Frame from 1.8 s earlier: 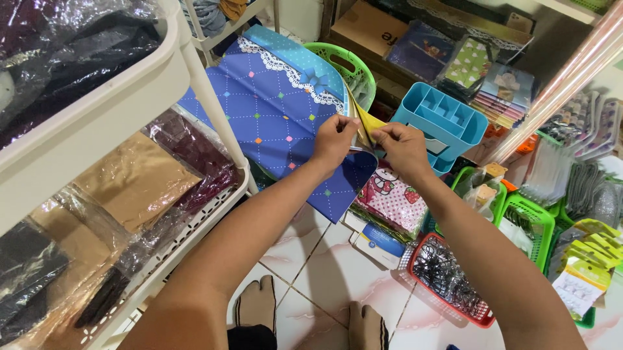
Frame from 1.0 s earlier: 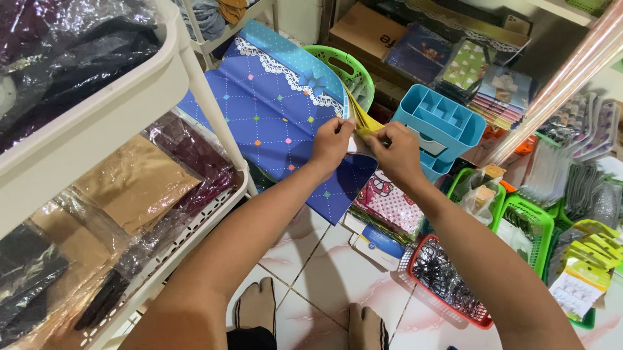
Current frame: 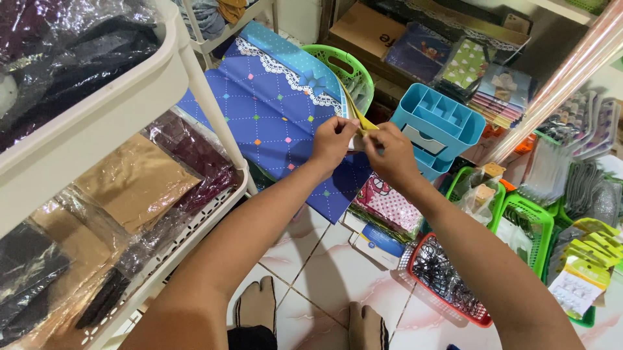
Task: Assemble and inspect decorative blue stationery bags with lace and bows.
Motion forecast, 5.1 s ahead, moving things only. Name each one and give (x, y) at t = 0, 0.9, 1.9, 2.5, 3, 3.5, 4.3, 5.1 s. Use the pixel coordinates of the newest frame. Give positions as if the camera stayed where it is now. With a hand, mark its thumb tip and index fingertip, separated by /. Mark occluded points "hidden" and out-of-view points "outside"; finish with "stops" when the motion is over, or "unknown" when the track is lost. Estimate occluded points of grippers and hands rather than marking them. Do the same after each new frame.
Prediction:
left hand: (356, 120)/(357, 128) (355, 122)/(355, 128) (355, 121)/(354, 130) (353, 121)/(354, 129) (355, 123)/(355, 129) (354, 124)/(354, 129) (350, 122)/(354, 128) (352, 126)/(342, 112)
right hand: (362, 142)/(364, 131) (375, 132)/(376, 134) (366, 138)/(371, 137) (354, 151)/(364, 135) (364, 139)/(368, 137) (380, 133)/(377, 134) (372, 133)/(373, 133) (355, 148)/(360, 135)

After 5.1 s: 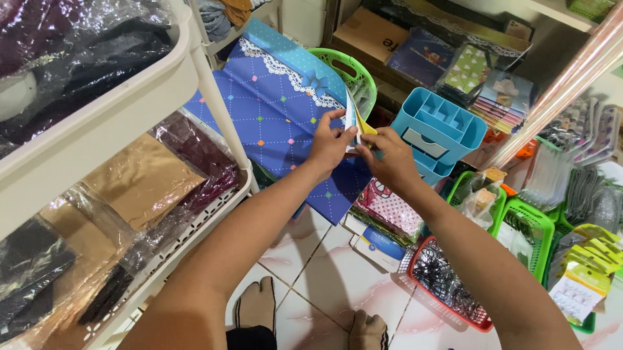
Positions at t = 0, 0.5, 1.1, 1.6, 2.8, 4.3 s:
left hand: (355, 128)/(345, 114) (355, 131)/(341, 115) (352, 135)/(353, 125) (356, 131)/(352, 124) (351, 125)/(352, 125) (352, 126)/(355, 130)
right hand: (358, 149)/(363, 136) (371, 138)/(376, 136) (380, 134)/(378, 136) (358, 148)/(366, 136) (375, 141)/(368, 136) (367, 139)/(370, 137)

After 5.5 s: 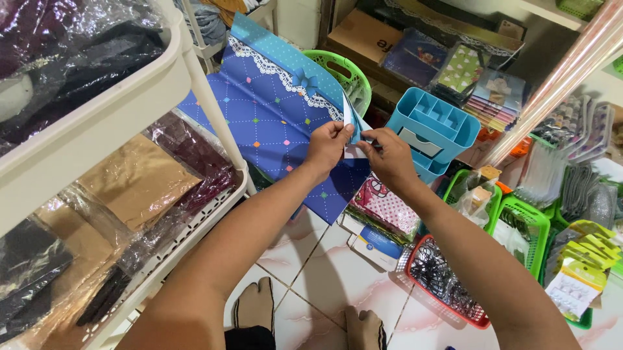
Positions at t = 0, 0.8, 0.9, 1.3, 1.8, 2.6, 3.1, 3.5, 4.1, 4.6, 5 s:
left hand: (351, 125)/(353, 130) (351, 125)/(354, 131) (352, 125)/(354, 131) (351, 125)/(354, 130) (351, 125)/(354, 130) (350, 126)/(352, 132) (350, 127)/(352, 131) (349, 130)/(349, 105) (351, 127)/(354, 122) (350, 128)/(345, 109) (348, 126)/(338, 104)
right hand: (358, 145)/(363, 135) (367, 141)/(364, 135) (360, 145)/(364, 135) (360, 143)/(363, 135) (364, 142)/(365, 136) (368, 136)/(373, 137) (381, 128)/(372, 137) (376, 130)/(369, 138) (378, 135)/(386, 126) (374, 136)/(381, 122) (358, 146)/(361, 134)

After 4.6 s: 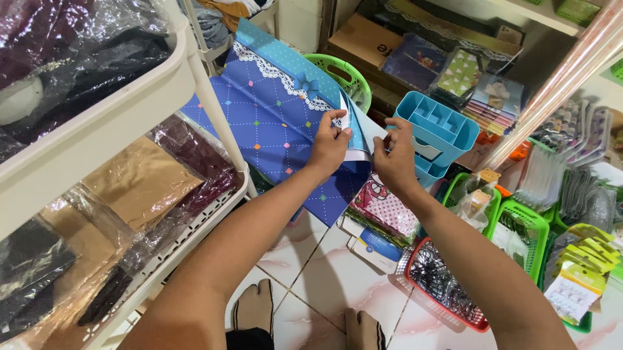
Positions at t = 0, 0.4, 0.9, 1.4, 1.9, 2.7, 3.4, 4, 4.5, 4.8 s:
left hand: (350, 131)/(346, 113) (349, 129)/(338, 108) (347, 131)/(333, 112) (351, 135)/(338, 118) (352, 130)/(354, 129) stops
right hand: (374, 139)/(381, 125) (359, 148)/(362, 137) (369, 139)/(371, 139) (377, 140)/(382, 132) (357, 153)/(360, 140) (363, 150)/(362, 141) (368, 142)/(363, 138) (365, 141)/(363, 136) (367, 142)/(360, 138) (355, 151)/(360, 139)

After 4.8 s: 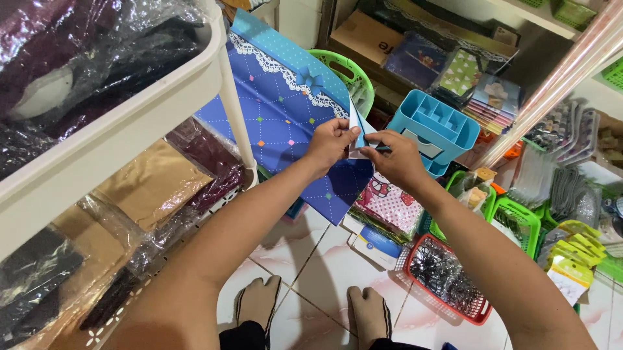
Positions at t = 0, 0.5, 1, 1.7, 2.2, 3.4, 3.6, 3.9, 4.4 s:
left hand: (357, 128)/(357, 130) (355, 128)/(355, 129) (354, 130)/(343, 109) (355, 133)/(355, 129) (354, 136)/(359, 122) (353, 133)/(352, 128) (355, 130)/(358, 129) (357, 131)/(362, 123) (356, 130)/(358, 122)
right hand: (362, 149)/(366, 137) (366, 145)/(364, 137) (372, 138)/(374, 139) (372, 143)/(366, 139) (369, 143)/(373, 144) (380, 138)/(377, 132) (363, 149)/(365, 136) (361, 152)/(364, 140) (368, 146)/(368, 143)

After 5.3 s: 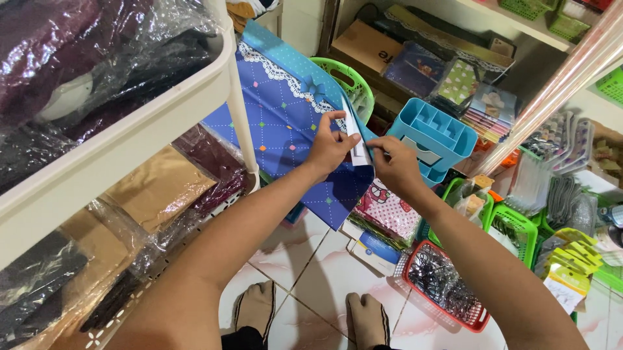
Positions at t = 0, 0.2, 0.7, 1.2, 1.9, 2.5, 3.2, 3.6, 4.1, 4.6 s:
left hand: (358, 136)/(346, 117) (357, 134)/(346, 122) (359, 135)/(353, 128) stops
right hand: (375, 146)/(370, 142) (368, 149)/(367, 143) (371, 148)/(366, 145) (371, 147)/(369, 144) (378, 142)/(382, 140) (363, 152)/(365, 145) (376, 146)/(382, 141) (360, 156)/(366, 146) (373, 146)/(373, 143) (360, 157)/(366, 145)

